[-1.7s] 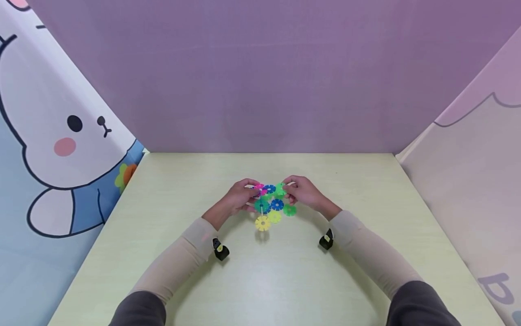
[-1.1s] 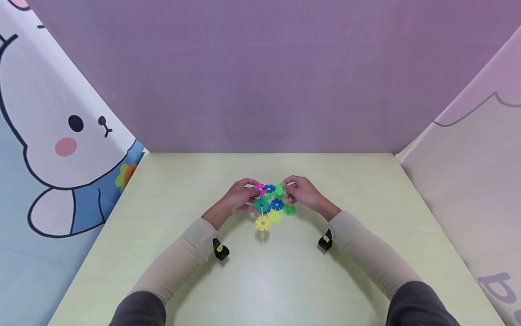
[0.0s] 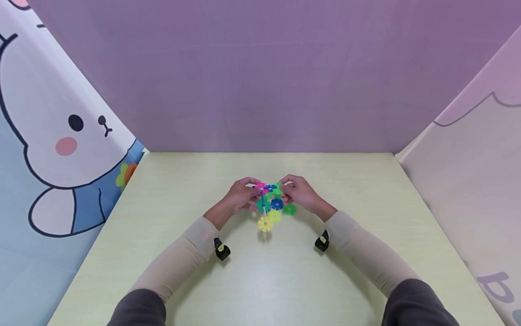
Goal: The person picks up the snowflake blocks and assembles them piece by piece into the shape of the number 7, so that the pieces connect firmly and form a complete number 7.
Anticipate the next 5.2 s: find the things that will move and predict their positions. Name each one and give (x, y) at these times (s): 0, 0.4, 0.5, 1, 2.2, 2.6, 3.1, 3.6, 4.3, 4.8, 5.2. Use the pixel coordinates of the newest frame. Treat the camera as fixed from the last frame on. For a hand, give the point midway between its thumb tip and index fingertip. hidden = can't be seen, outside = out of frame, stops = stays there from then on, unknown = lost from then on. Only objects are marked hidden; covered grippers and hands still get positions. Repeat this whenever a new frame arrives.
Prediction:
snowflake block assembly: (264, 202) (264, 200) (263, 200) (260, 203) (257, 203) (254, 203) stops
light green snowflake block: (277, 188) (276, 187) (275, 186) (273, 188) (272, 188) (268, 189) stops
green snowflake block: (290, 209) (290, 209) (290, 209) (290, 209) (290, 209) (290, 209) (290, 209) (289, 207) (290, 198) (285, 189) (280, 189)
left hand: (261, 188) (260, 186) (259, 185) (267, 185) (273, 191) (269, 191) (264, 192) (265, 193) (266, 193) stops
right hand: (278, 187) (276, 185) (276, 185) (273, 187) (274, 188) (279, 192) (285, 203) (287, 208) (289, 202) (282, 195) (280, 195)

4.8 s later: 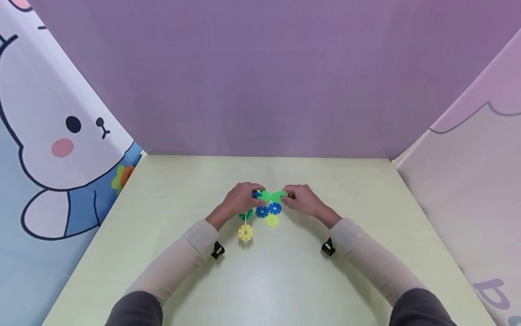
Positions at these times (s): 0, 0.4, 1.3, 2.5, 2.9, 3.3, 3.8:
green snowflake block: (282, 194) (277, 194) (273, 195) (270, 194) stops

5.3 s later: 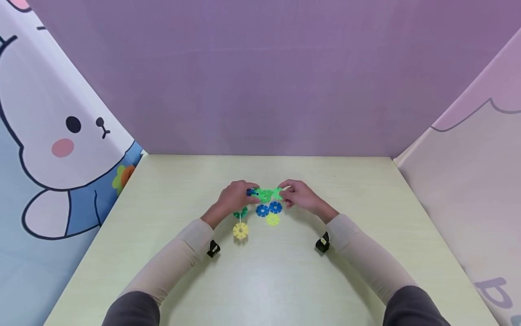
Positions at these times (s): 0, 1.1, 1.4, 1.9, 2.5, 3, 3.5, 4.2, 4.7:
light green snowflake block: (278, 194) (276, 193) (273, 194) (273, 195) (272, 192) (270, 192) stops
blue snowflake block: (275, 207) (275, 207) (275, 207) (275, 207) (275, 207) (275, 207) (276, 206) (279, 205) (280, 197)
right hand: (277, 192) (275, 192) (273, 193) (274, 193) (278, 192) (276, 202) (276, 207) (279, 206) (280, 200)

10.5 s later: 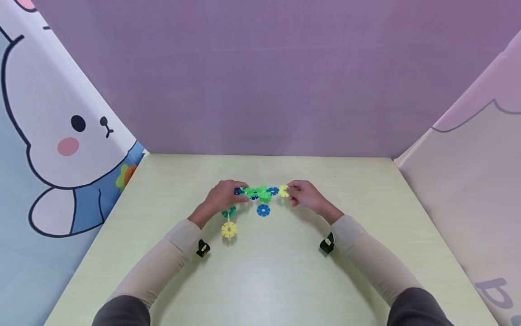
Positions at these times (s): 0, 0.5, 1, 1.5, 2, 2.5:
left hand: (248, 193) (249, 194) (250, 193) (250, 189) (266, 190) (277, 193)

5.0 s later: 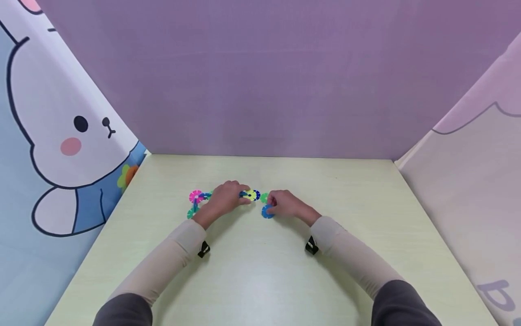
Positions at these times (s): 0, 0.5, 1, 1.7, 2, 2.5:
blue snowflake block: (267, 211) (268, 204) (268, 195) (268, 193) (267, 194) (265, 196)
right hand: (266, 210) (268, 204) (268, 198) (266, 197) (265, 198) (264, 201)

